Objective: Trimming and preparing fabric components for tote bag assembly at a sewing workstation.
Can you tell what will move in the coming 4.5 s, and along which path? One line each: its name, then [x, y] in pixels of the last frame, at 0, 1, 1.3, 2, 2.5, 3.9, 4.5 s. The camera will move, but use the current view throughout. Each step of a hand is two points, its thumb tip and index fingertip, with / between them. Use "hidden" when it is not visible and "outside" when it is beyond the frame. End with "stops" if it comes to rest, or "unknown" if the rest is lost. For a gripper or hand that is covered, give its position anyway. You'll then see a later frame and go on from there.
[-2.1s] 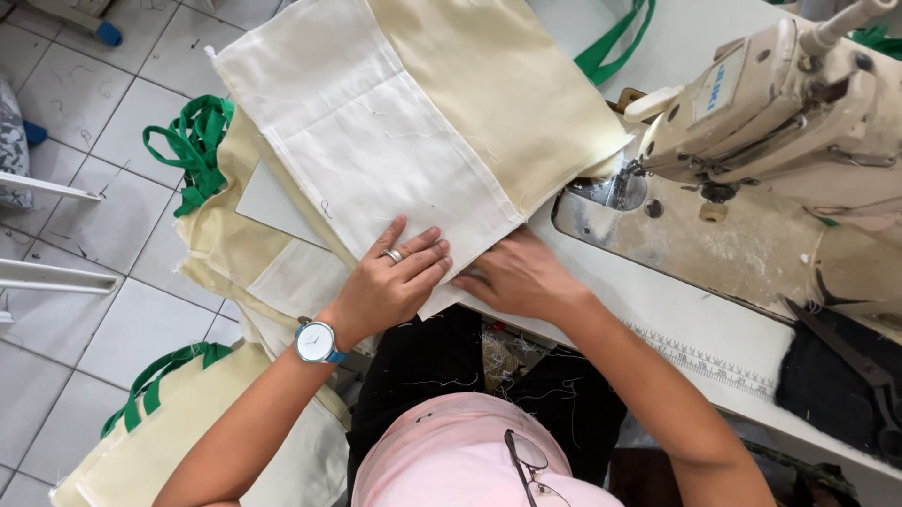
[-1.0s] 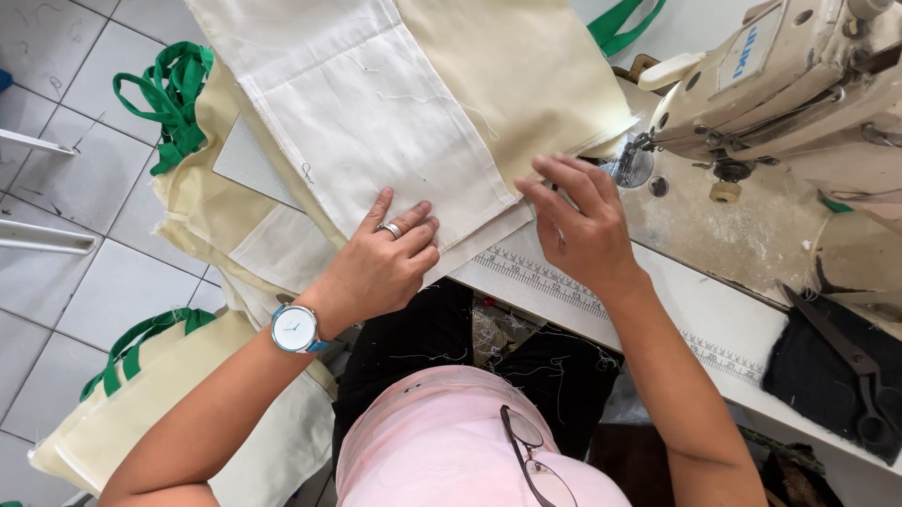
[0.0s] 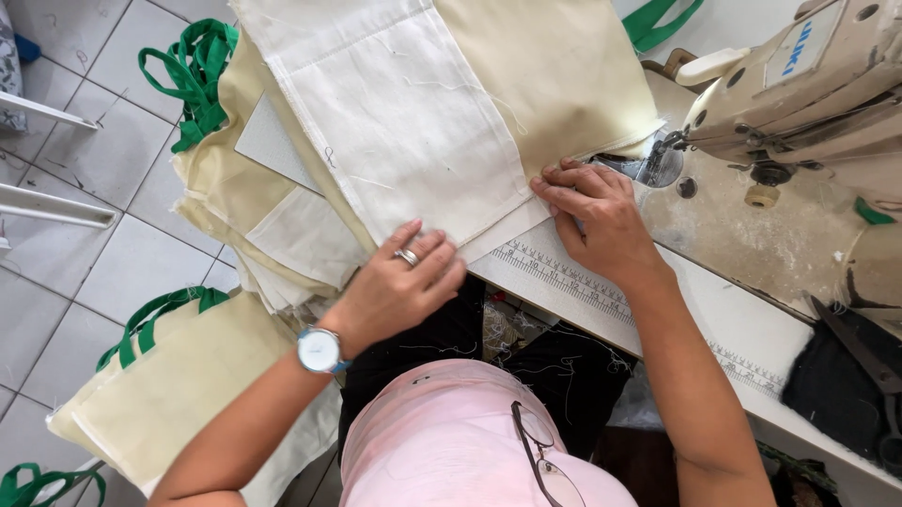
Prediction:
left hand: [463, 283]/[455, 264] [571, 268]/[556, 215] [579, 273]/[556, 214] [519, 246]/[509, 233] [507, 229]/[504, 228] stops
right hand: [550, 206]/[531, 192] [554, 170]/[550, 173] [553, 182]/[552, 182] [550, 220]/[544, 204] [552, 200]/[543, 197] [537, 197]/[540, 189] [539, 207]/[540, 198]

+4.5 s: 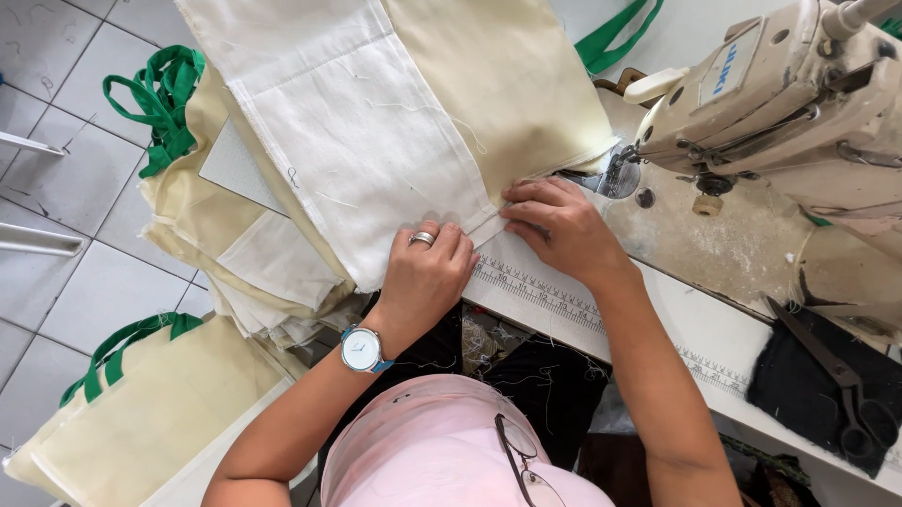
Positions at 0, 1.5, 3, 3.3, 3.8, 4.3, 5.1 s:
left hand: [478, 248]/[464, 243] [477, 236]/[463, 233] [466, 231]/[470, 233] [476, 227]/[475, 225] [474, 227]/[476, 224] [478, 225]/[471, 221] [467, 218]/[450, 219]
right hand: [502, 223]/[503, 214] [500, 210]/[509, 205] [504, 207]/[503, 205] [505, 203]/[504, 204] [502, 213]/[503, 207] [505, 207]/[503, 204] [500, 196]/[514, 195]

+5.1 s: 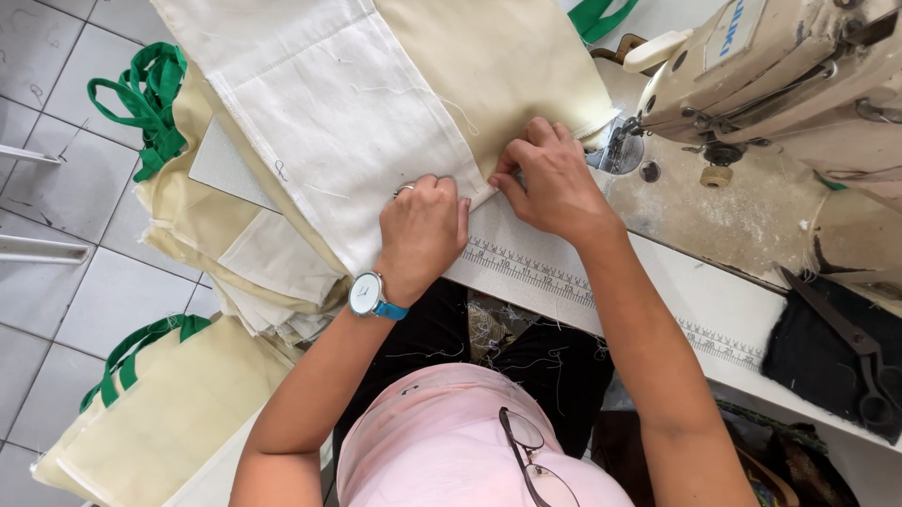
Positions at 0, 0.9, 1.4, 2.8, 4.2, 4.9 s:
cream tote bag with white pocket and green handles: [395, 59] [394, 38] [449, 82] [484, 75] [490, 74] [492, 62]
left hand: [463, 204]/[447, 207] [483, 209]/[495, 188] [574, 211]/[582, 183] [612, 181]/[611, 169] [613, 260]/[596, 200] [599, 265]/[575, 273]
right hand: [497, 180]/[511, 177] [504, 174]/[522, 172] [612, 193]/[596, 174] outside [685, 275]/[695, 249] [595, 247]/[595, 247]

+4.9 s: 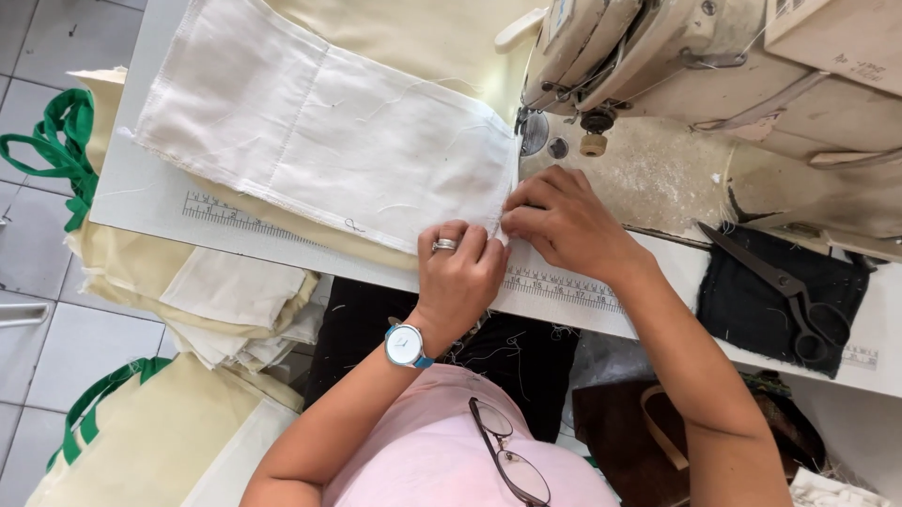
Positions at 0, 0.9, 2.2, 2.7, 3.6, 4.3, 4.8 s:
cream tote bag with white pocket and green handles: [366, 59] [377, 60] [372, 53] [374, 52] [382, 61] [374, 54] [387, 9]
left hand: [511, 245]/[490, 257] [500, 235]/[501, 241] [482, 236]/[478, 243] [480, 241]/[482, 234] [523, 184]/[518, 188] [499, 208]/[522, 177] [493, 169]/[512, 148]
right hand: [508, 227]/[510, 228] [518, 207]/[516, 204] [485, 206]/[498, 204] [489, 244]/[484, 232] [503, 244]/[498, 239] [513, 221]/[503, 218] [510, 188]/[506, 191]

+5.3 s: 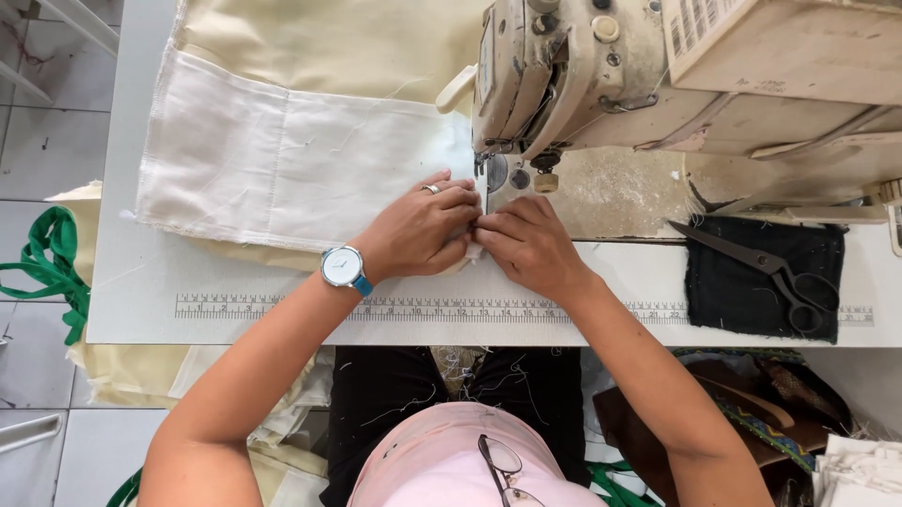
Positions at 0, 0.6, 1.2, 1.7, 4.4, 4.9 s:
cream tote bag with white pocket and green handles: [324, 93] [315, 68] [311, 64] [306, 45] [159, 129] [137, 187]
left hand: [470, 242]/[478, 220] [465, 202]/[471, 183] [467, 219]/[466, 212] [461, 192]/[465, 185] [385, 170]/[358, 126] outside
right hand: [475, 238]/[471, 237] [486, 201]/[473, 203] [486, 220]/[468, 204] [528, 218]/[516, 209] unknown

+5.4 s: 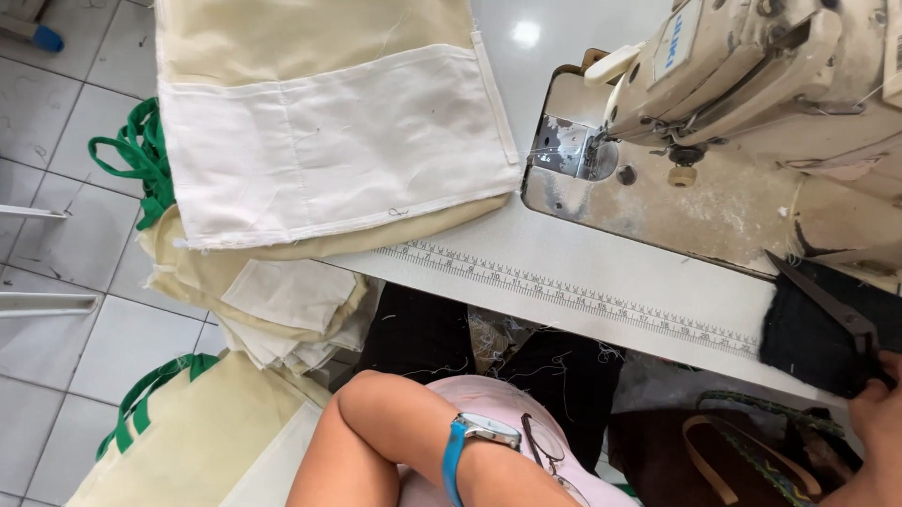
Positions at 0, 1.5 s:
large black scissors: [851, 323] [582, 222]
left hand: [547, 440]/[599, 423] [525, 146]/[517, 146]
right hand: [875, 375]/[882, 349] [604, 292]/[614, 294]

